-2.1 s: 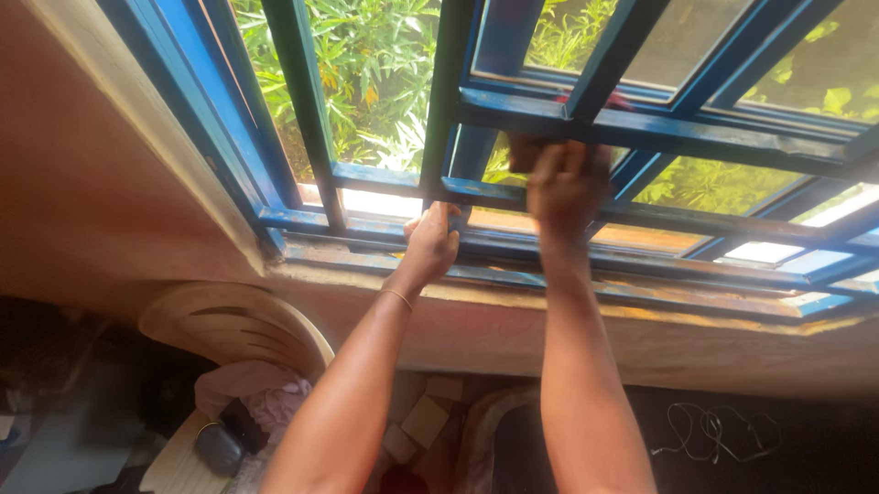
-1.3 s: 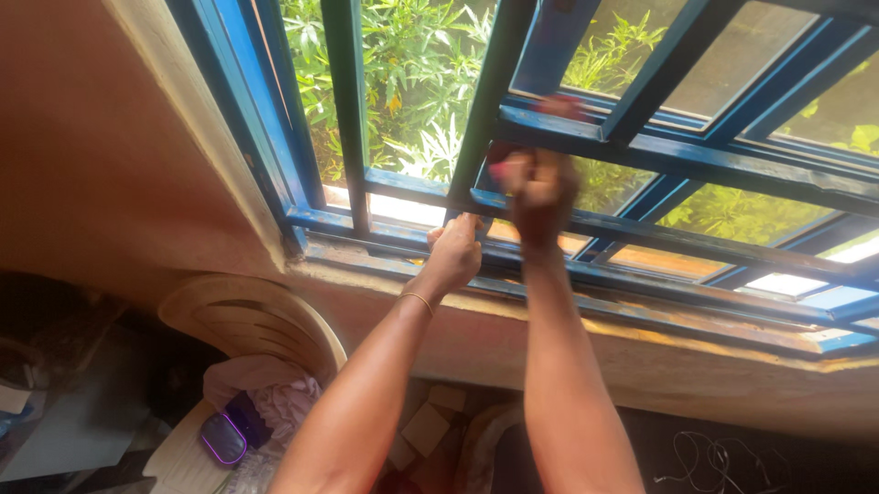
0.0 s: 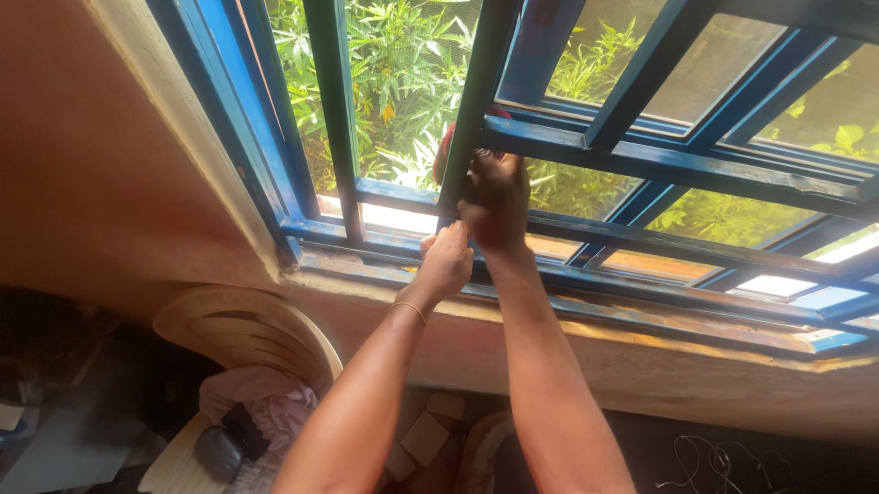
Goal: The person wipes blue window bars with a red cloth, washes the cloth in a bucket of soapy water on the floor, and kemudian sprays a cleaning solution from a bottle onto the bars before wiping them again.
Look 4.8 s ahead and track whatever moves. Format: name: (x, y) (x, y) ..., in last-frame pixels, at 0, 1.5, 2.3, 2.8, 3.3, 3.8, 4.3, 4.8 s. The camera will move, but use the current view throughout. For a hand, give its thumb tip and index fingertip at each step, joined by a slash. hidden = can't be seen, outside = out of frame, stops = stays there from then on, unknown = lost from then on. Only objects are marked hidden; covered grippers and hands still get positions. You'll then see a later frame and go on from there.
red cloth: (468, 151) (638, 173) (541, 170) (459, 151) (502, 177) (466, 190) (451, 178) (467, 184)
left hand: (467, 251)/(470, 235) (463, 251)/(475, 225) (459, 254)/(475, 230) (464, 254)/(477, 232) (462, 252)/(476, 229) (464, 228)/(469, 217) (462, 205)/(444, 175) (486, 193)/(462, 160)
right hand: (480, 182)/(473, 147) (660, 164)/(682, 146) (559, 168)/(593, 150) (471, 146)/(486, 107) (522, 168)/(538, 152) (480, 185)/(476, 180) (469, 185)/(460, 179) (511, 165)/(505, 170)

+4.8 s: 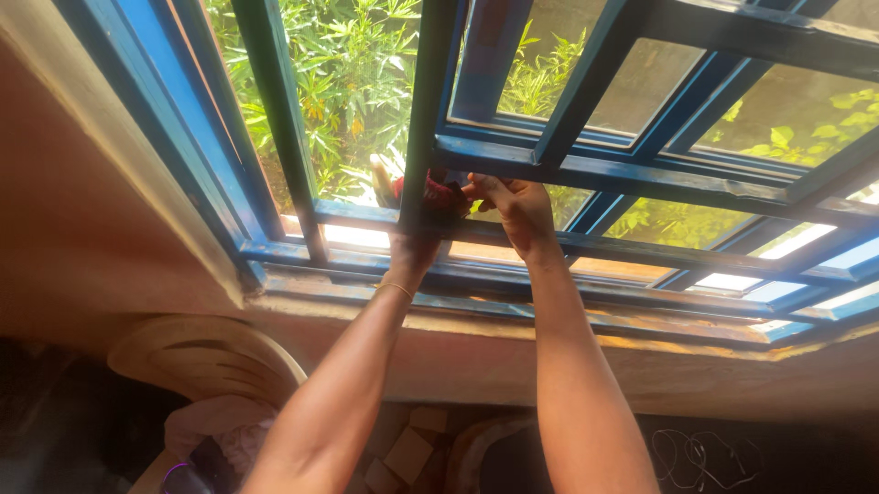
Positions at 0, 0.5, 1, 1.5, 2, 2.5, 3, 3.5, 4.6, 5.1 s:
red cloth: (437, 196) (444, 206) (452, 195) (463, 205) (557, 224) (568, 212) (528, 222) (457, 247) (456, 347) (430, 368)
left hand: (456, 204)/(430, 173) (440, 237)/(417, 222) (471, 220)/(436, 190) (457, 248)/(444, 228) (455, 253)/(433, 235) (425, 240)/(429, 210) (419, 235)/(428, 212) (417, 236)/(435, 223) (454, 386)/(448, 326) (410, 334)/(423, 340)
right hand: (477, 175)/(472, 180) (459, 194)/(463, 183) (503, 180)/(494, 200) (444, 261)/(436, 235) (517, 237)/(541, 218) (516, 234)/(536, 205) (510, 222)/(559, 221) (470, 244)/(495, 222) (481, 338)/(461, 325) (459, 363)/(455, 348)

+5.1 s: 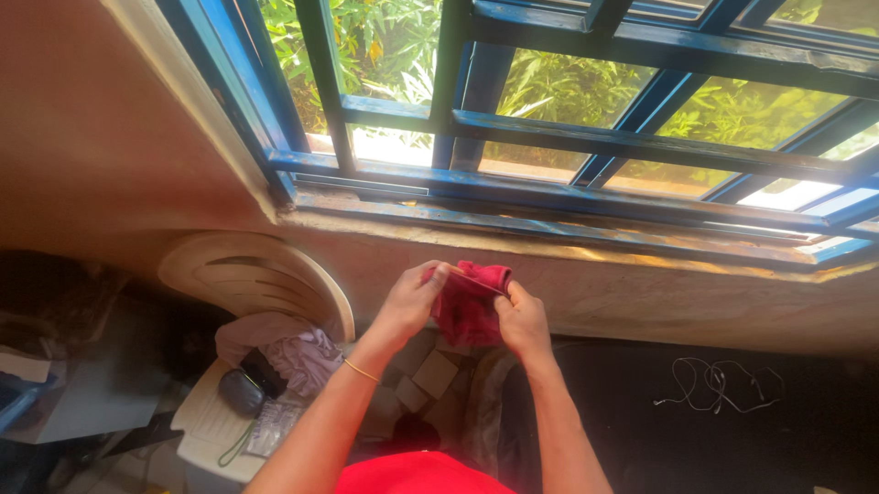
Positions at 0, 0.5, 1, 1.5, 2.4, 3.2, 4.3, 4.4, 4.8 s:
red cloth: (468, 302) (455, 309) (477, 286) (470, 360) (487, 350) (465, 330) (469, 325) stops
left hand: (449, 267)/(462, 273) (418, 282)/(426, 273) (388, 265)/(400, 251) (480, 303)/(481, 298) (506, 321)/(506, 305) (473, 280)/(456, 278) (470, 324)/(476, 279) (465, 335)/(473, 284) (445, 314)/(456, 297)
right hand: (496, 298)/(492, 283) (524, 292)/(513, 282) (574, 282)/(570, 271) (505, 320)/(502, 310) (558, 276)/(521, 245) (514, 318)/(505, 295) (511, 325)/(501, 301) (511, 326)/(506, 299) (493, 346)/(497, 323)

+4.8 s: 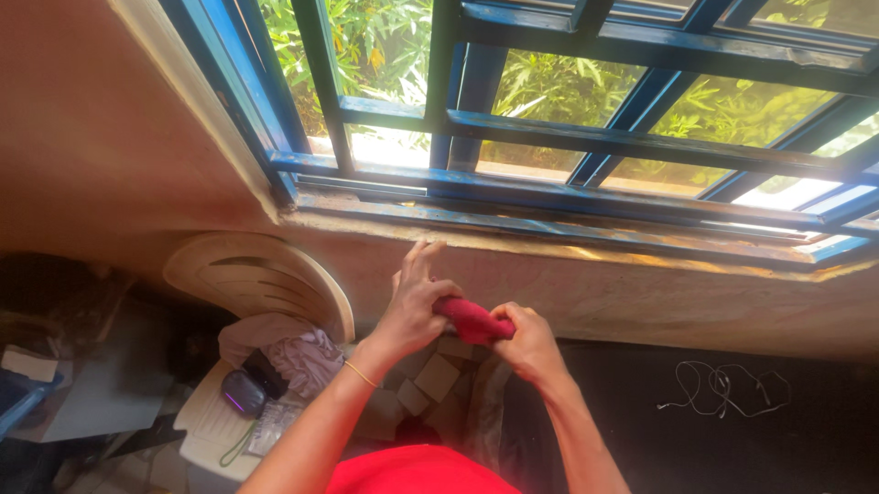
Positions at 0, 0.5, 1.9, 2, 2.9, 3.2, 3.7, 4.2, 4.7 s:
red cloth: (471, 321) (479, 322) (521, 281) (549, 263) (495, 165) (634, 214) (631, 245) (528, 200) (644, 216)
left hand: (445, 308)/(455, 290) (457, 322)/(463, 287) (480, 271)/(484, 253) (473, 249)/(476, 231) (485, 166)/(474, 145) (489, 174)/(477, 147) (484, 182)/(477, 143) (470, 186)/(473, 145) (468, 189)/(469, 144)
right hand: (493, 341)/(496, 318) (506, 330)/(503, 299) (532, 288)/(537, 271) (563, 268)/(565, 254) (506, 148)/(502, 149) (661, 226)/(668, 217) (659, 247)/(668, 247) (529, 197)/(548, 192) (650, 202)/(654, 200)

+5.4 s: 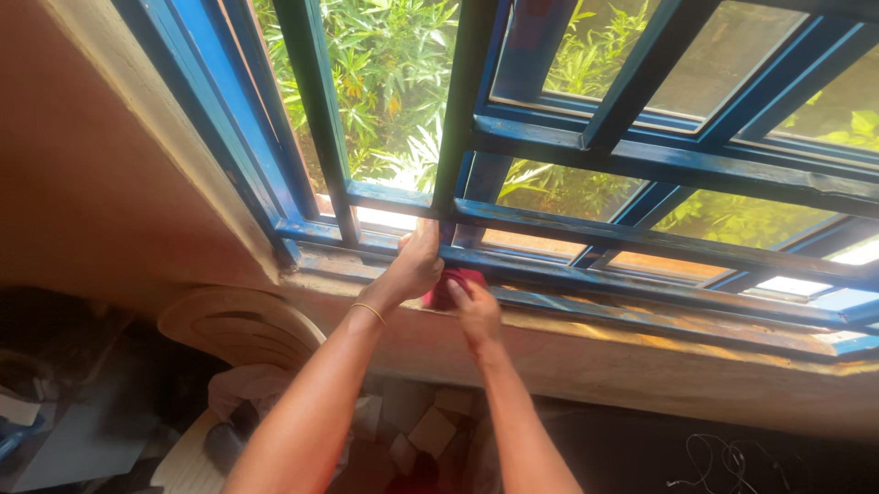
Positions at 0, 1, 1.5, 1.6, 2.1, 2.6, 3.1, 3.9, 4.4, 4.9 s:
red cloth: (455, 288) (577, 197) (607, 197) (641, 167) (707, 210) (512, 174) (502, 182) (386, 408) outside outside
left hand: (434, 257)/(440, 211) (427, 258)/(434, 218) (431, 265)/(434, 225) (433, 268)/(435, 225) (431, 258)/(428, 215) (430, 257)/(428, 211) (431, 257)/(429, 212) (326, 384)/(394, 375) outside outside
right hand: (454, 279)/(452, 272) (577, 174)/(587, 177) (650, 186)/(661, 175) (599, 166)/(615, 159) (668, 193)/(662, 201) (510, 200)/(498, 163) (501, 206)/(499, 199) (429, 370)/(405, 359) outside outside

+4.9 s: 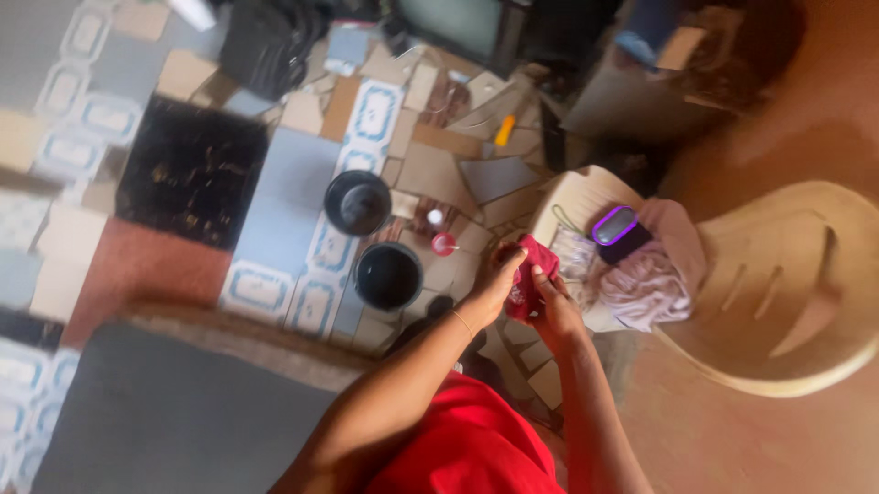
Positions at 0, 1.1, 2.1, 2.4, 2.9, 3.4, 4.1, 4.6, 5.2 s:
red cloth: (530, 279) (379, 231) (385, 210) (368, 200) (374, 212) (363, 205) (368, 205) stops
left hand: (523, 252)/(522, 252) (333, 217)/(338, 218) (376, 200)/(381, 194) (367, 193)/(364, 195) (371, 204)/(372, 208) (362, 193)/(369, 203) (370, 206)/(373, 208) (368, 201)/(364, 185) (374, 193)/(377, 187)
right hand: (540, 272)/(532, 266) (407, 231)/(410, 217) (373, 225)/(378, 218) (364, 195)/(370, 192) (365, 215)/(370, 212) (358, 205)/(361, 200) (368, 202)/(367, 200) (374, 191)/(369, 194) (365, 196)/(364, 198)

